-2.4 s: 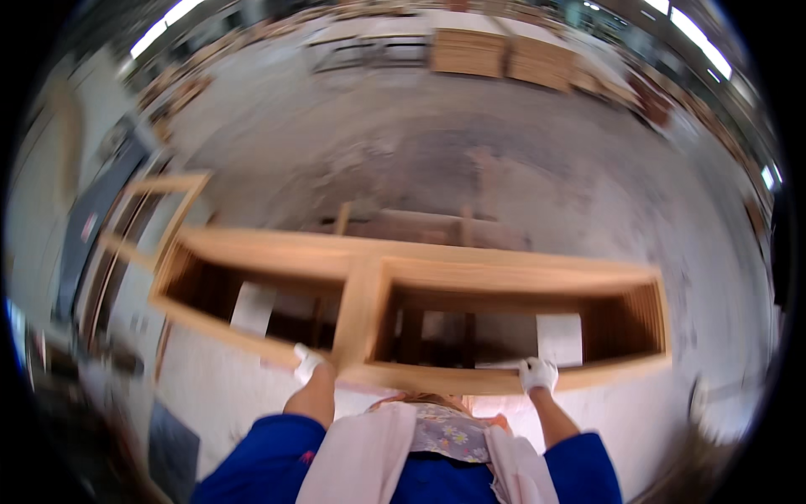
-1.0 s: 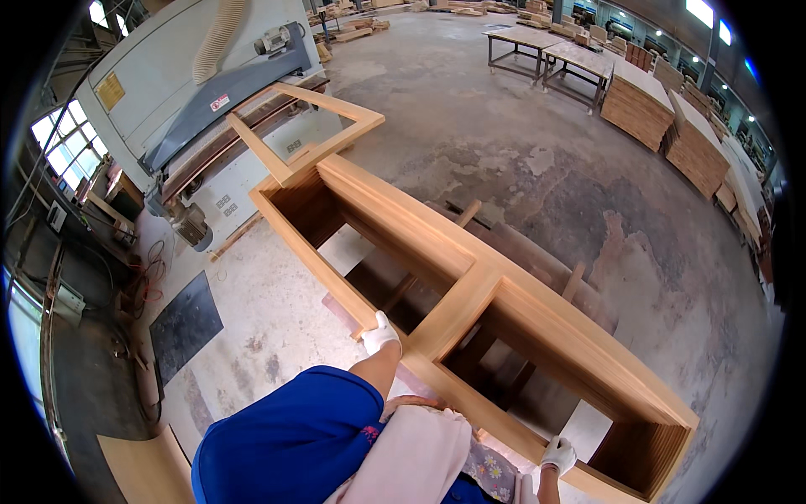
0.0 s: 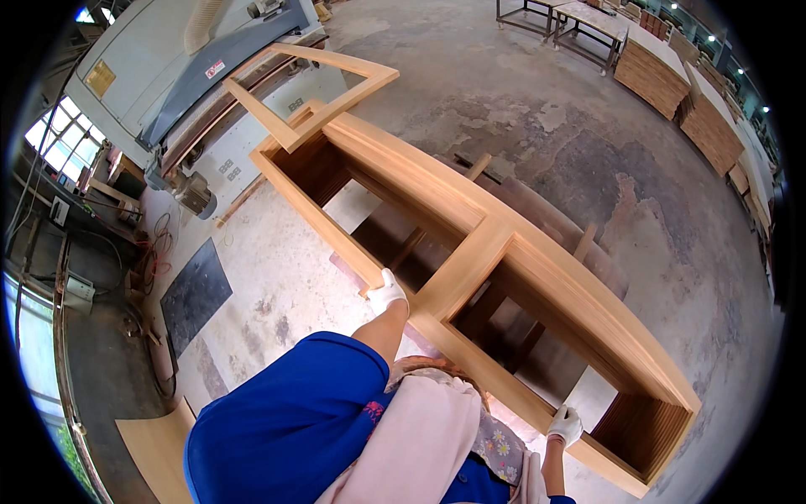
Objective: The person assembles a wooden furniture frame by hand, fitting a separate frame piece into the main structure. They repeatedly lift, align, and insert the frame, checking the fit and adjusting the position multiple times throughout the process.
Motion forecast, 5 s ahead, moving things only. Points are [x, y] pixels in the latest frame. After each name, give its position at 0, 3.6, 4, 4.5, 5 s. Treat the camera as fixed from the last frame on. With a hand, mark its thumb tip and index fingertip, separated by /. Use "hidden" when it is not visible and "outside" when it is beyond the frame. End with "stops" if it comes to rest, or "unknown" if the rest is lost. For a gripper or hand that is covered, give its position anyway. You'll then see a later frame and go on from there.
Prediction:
left hand: [387, 269]/[382, 294] [380, 269]/[379, 295] [401, 272]/[391, 293] [378, 247]/[358, 238] [388, 259]/[378, 248]

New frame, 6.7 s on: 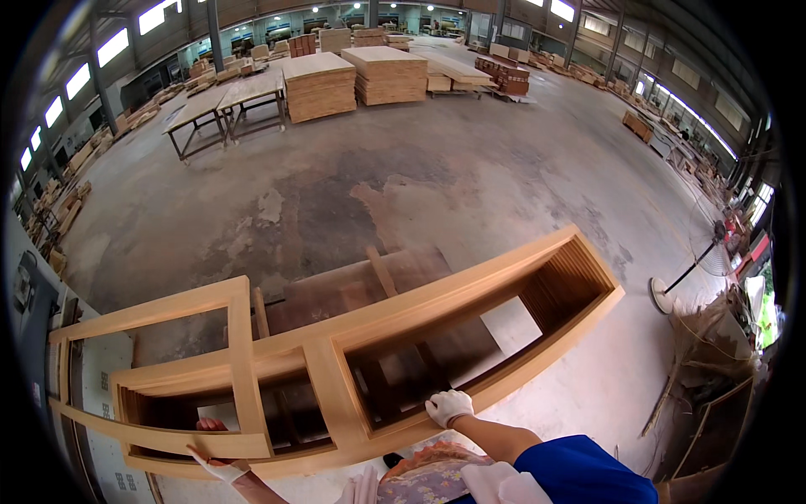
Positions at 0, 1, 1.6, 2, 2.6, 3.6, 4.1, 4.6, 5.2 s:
long light wooden frame with crossbar: [145, 372] [155, 376] [156, 373] [163, 375] [171, 378] [179, 380] [185, 381] [189, 382] [194, 379]
left hand: [187, 449]/[205, 427] [220, 429]/[225, 418] [229, 430]/[235, 419] [237, 430]/[243, 418] [253, 427]/[258, 416] [277, 422]/[282, 408] [290, 422]/[299, 405] [304, 421]/[317, 401] [294, 444]/[311, 419]
right hand: [428, 402]/[436, 407] [432, 394]/[439, 397] [427, 397]/[435, 400] [426, 397]/[434, 401] [426, 397]/[434, 399] [345, 369]/[341, 370] [354, 372]/[351, 366] [369, 368]/[364, 363] [384, 365]/[378, 361]

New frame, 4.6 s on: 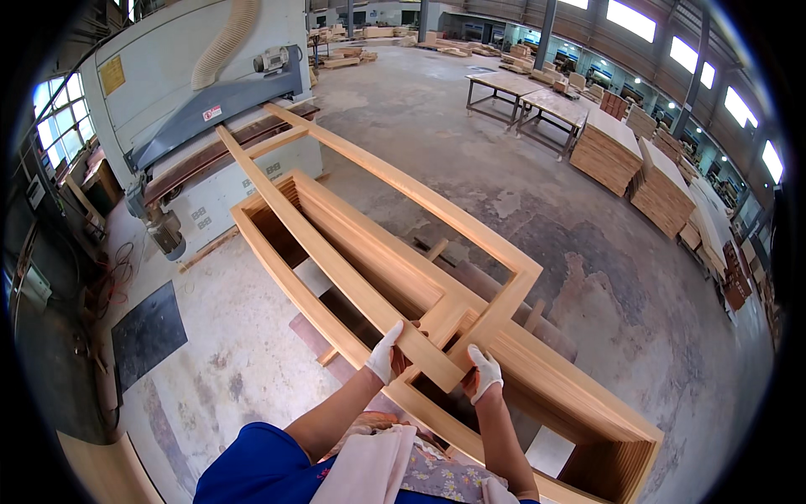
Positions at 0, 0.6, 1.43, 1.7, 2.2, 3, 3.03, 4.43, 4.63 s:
long light wooden frame with crossbar: [355, 227] [362, 229] [374, 235] [373, 241] [377, 247] [435, 320] [438, 325] [513, 405] [521, 404]
left hand: [397, 321]/[418, 324] [371, 324]/[398, 329] [363, 322]/[389, 324] [345, 314]/[368, 315] [312, 275]/[331, 282] [364, 339]/[367, 335] [365, 346]/[368, 342] [363, 378]/[349, 363] [370, 383]/[354, 358]
right hand: [470, 345]/[470, 341] [480, 355]/[478, 351] [493, 371]/[491, 366] [500, 399]/[493, 392] [565, 480]/[564, 471] [629, 497]/[635, 495] [632, 496]/[637, 494] [614, 499]/[628, 497] [616, 499]/[629, 499]

